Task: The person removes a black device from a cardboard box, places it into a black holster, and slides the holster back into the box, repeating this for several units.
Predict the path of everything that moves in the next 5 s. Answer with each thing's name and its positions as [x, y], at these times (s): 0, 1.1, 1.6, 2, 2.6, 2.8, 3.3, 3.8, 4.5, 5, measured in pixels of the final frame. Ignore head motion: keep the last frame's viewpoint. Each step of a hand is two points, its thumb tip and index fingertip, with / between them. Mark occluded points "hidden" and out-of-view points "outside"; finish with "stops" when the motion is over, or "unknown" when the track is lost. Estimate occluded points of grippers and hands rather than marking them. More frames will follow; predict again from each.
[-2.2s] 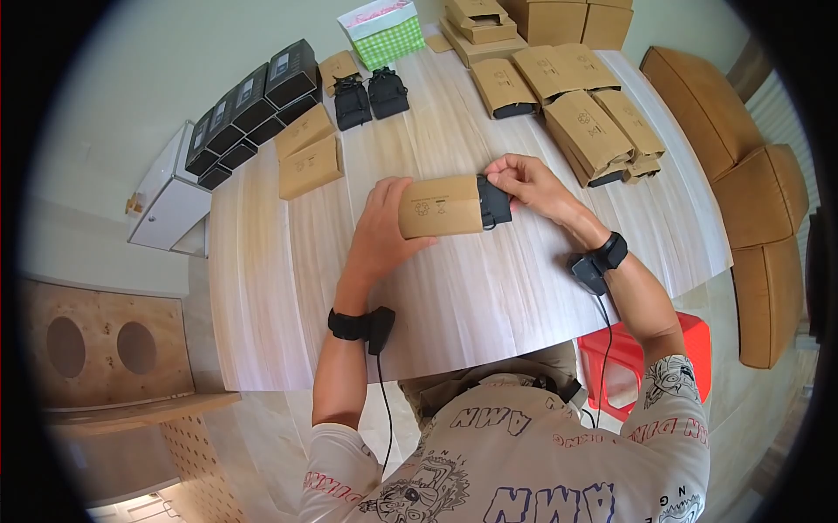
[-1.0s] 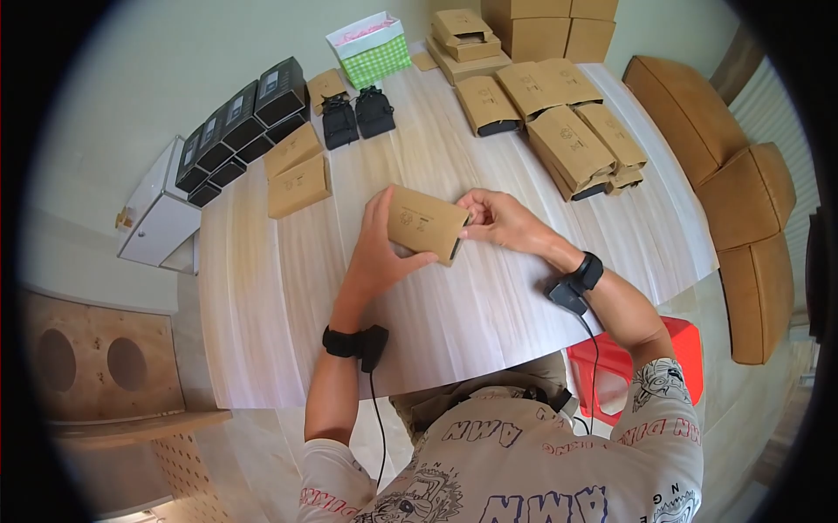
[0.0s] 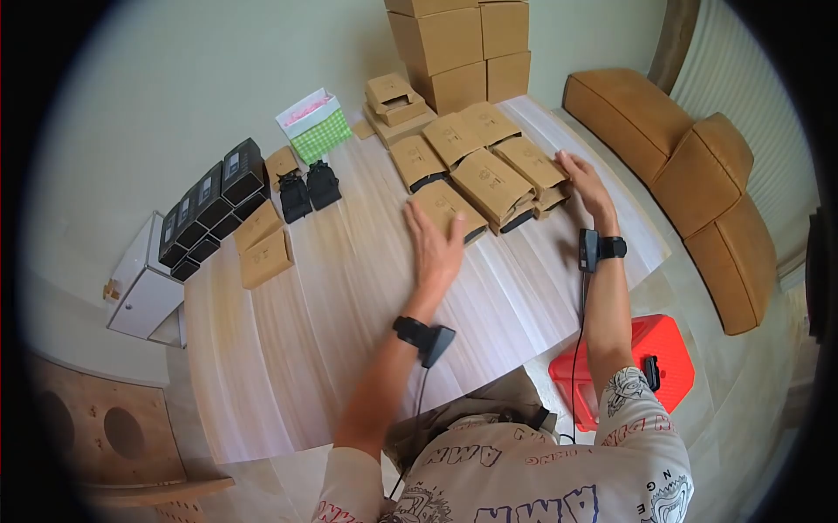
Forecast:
brown cardboard sleeve box: [266, 259] [261, 260] [266, 279] [283, 276] [284, 284] [288, 278] [289, 276] [288, 276] [348, 319] [324, 290]
black holster pouch: [322, 184] [322, 184] [318, 186] [331, 192] [314, 213] [314, 213] [301, 209] [326, 201] [371, 249] [369, 244]
left hand: [463, 216]/[412, 201] [286, 254]/[254, 249] [292, 280]/[259, 267] [293, 281]/[266, 270] [261, 241]/[251, 228] [290, 254]/[280, 243] [292, 264]/[281, 258] [285, 263]/[269, 261] [344, 338]/[323, 278] [332, 315]/[305, 273]
right hand: [558, 149]/[553, 155] [554, 137]/[549, 128] [315, 183]/[334, 176] [331, 198]/[349, 184] [346, 254]/[336, 230] [331, 277]/[327, 264] [323, 210]/[330, 203] [331, 214]/[355, 183] [382, 262]/[385, 223] [389, 246]/[388, 216]

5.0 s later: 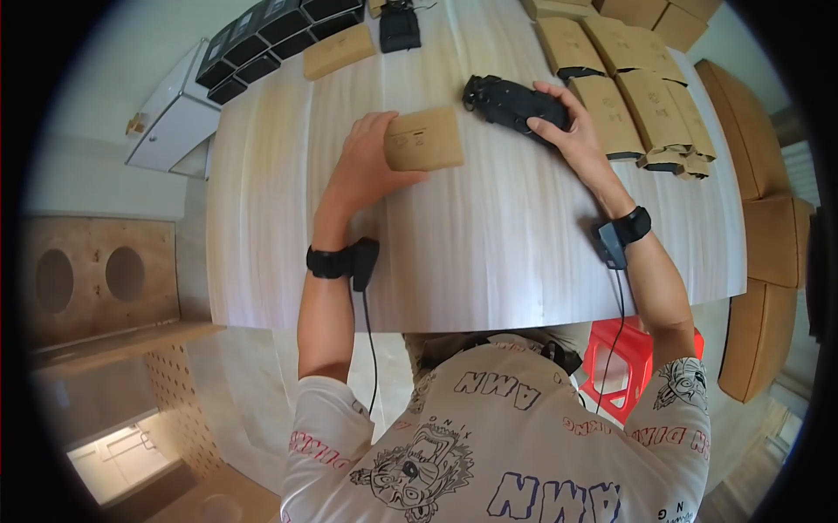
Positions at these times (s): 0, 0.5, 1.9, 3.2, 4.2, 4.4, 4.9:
brown cardboard sleeve box: [422, 140] [457, 151] [470, 125] [543, 29] [573, 29] [573, 29] [566, 37]
black holster pouch: [516, 106] [523, 144] hidden [581, 67] [603, 51] [603, 51] [583, 63]
left hand: [419, 174]/[401, 112] [445, 185]/[435, 115] [428, 119]/[420, 93] [509, 34]/[510, 39] [362, 39]/[337, 28] [404, 26]/[380, 11] [552, 76]/[532, 6]
right hand: [527, 120]/[532, 86] [517, 148]/[505, 115] [508, 132]/[515, 99] [508, 150]/[503, 145] stops

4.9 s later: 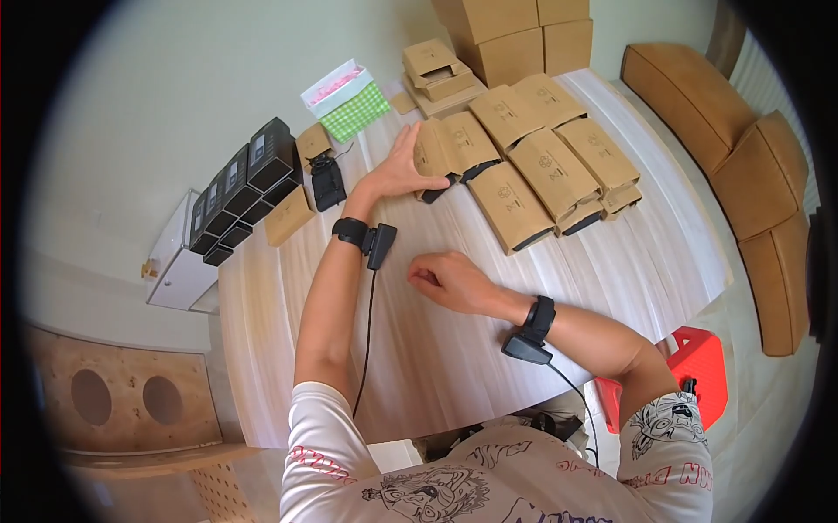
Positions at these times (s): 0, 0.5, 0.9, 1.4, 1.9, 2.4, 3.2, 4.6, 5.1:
black holster pouch: [327, 183] [327, 183] [327, 183] [329, 181] [359, 214] [400, 276] [385, 264] [377, 263] [398, 256]
left hand: [448, 189]/[417, 121] [446, 194]/[405, 140] [460, 178]/[420, 136] [337, 179]/[313, 164] [375, 232]/[342, 206] [401, 272]/[381, 247] [384, 260]/[371, 247] [375, 261]/[366, 249] [394, 273]/[377, 248]
right hand: [417, 281]/[417, 278] [417, 280]/[416, 278] [416, 281]/[416, 278] [416, 281]/[416, 278] [418, 273]/[412, 260] [423, 266]/[413, 241] [411, 276]/[417, 271] [406, 284]/[408, 251] [415, 271]/[414, 253]

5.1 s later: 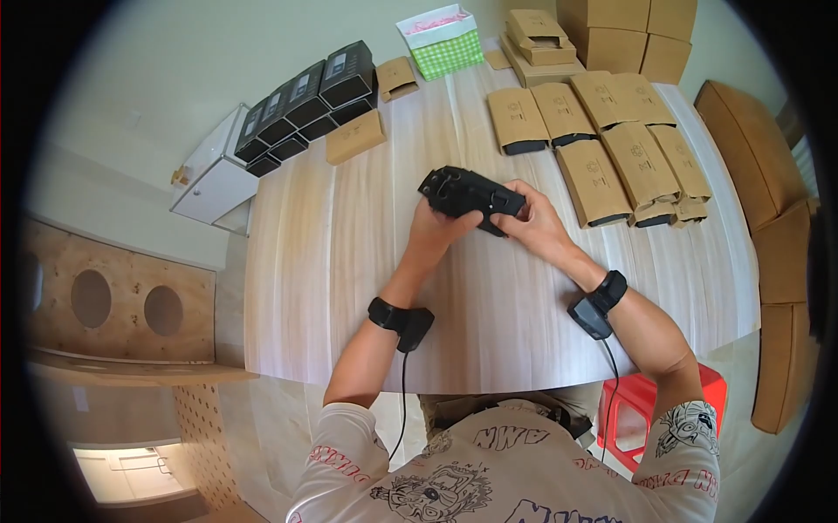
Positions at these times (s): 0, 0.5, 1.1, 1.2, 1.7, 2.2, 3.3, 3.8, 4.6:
brown cardboard sleeve box: [355, 137] [358, 133] [410, 201] [410, 211] [418, 227] [393, 218] [398, 230] stops
black holster pouch: [473, 200] [476, 197] [478, 197] [478, 202] [485, 215] [483, 209] [479, 220] stops
left hand: [472, 212]/[458, 184] [374, 156]/[350, 119] [410, 238]/[398, 175] [413, 249]/[398, 184] [417, 255]/[404, 196] [394, 248]/[377, 193] [438, 245]/[446, 227] [430, 231]/[443, 227] [443, 242]/[444, 224]
right hand: [492, 217]/[493, 200] [494, 210]/[498, 196] [498, 204]/[498, 191] [500, 206]/[498, 195] [507, 216]/[497, 204] [508, 210]/[501, 196] [505, 217]/[494, 198] [496, 226]/[496, 221] [496, 220]/[496, 217]

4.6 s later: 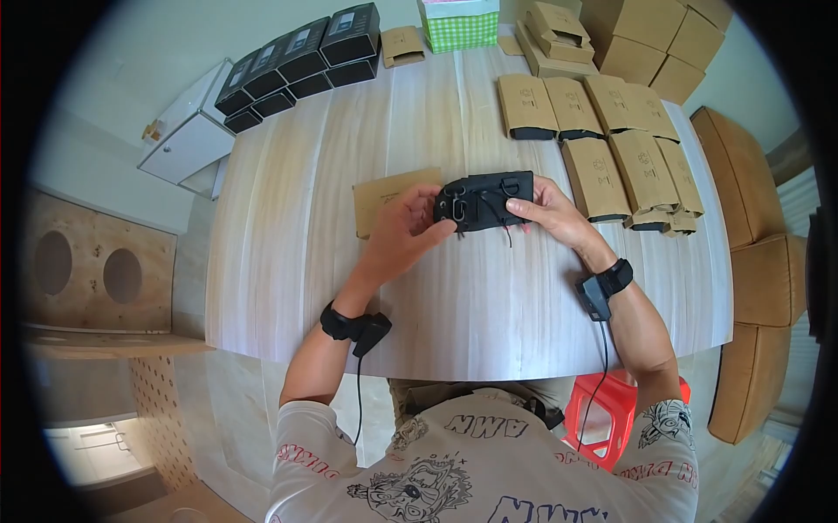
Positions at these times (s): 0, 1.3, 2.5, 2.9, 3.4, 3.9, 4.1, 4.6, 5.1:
brown cardboard sleeve box: [397, 197] [414, 191] [448, 193] [447, 196] [452, 197] [458, 195] [458, 192] [458, 189] [453, 187]
black holster pouch: [484, 201] [498, 179] [493, 175] [483, 186] hidden hidden hidden hidden hidden
left hand: [445, 217]/[447, 199] [403, 224]/[391, 162] [439, 227]/[419, 165] [442, 228]/[421, 166] [447, 231]/[431, 165] [442, 206]/[406, 162] [438, 202]/[417, 162] [422, 190]/[404, 160] [414, 186]/[403, 183]
right hand: [504, 202]/[499, 199] [508, 176]/[511, 175] [511, 180]/[504, 163] [499, 199]/[492, 177] [494, 207]/[487, 172] [499, 199]/[498, 163] [498, 204]/[504, 159] [500, 195]/[512, 158] [497, 201]/[507, 167]

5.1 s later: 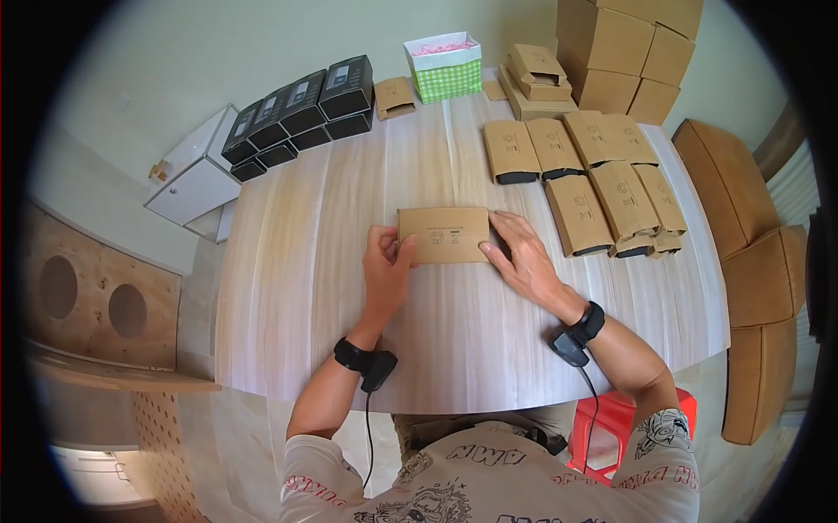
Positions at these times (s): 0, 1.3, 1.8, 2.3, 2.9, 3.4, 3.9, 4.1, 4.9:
brown cardboard sleeve box: [444, 235] [539, 125] [549, 137] stops
left hand: [409, 236]/[399, 233] [524, 115]/[524, 122] [542, 131]/[511, 114] [500, 137]/[469, 134] [419, 216]/[423, 210] [424, 223]/[428, 223] [416, 214]/[428, 231] [417, 216]/[427, 233] [437, 230]/[433, 238]
right hand: [485, 246]/[493, 213] [491, 246]/[485, 243] [494, 249]/[488, 244] [490, 247]/[483, 242] [485, 245]/[481, 245] [484, 248]/[482, 242] [485, 254]/[478, 247] [485, 253]/[479, 246] [508, 221]/[504, 226]

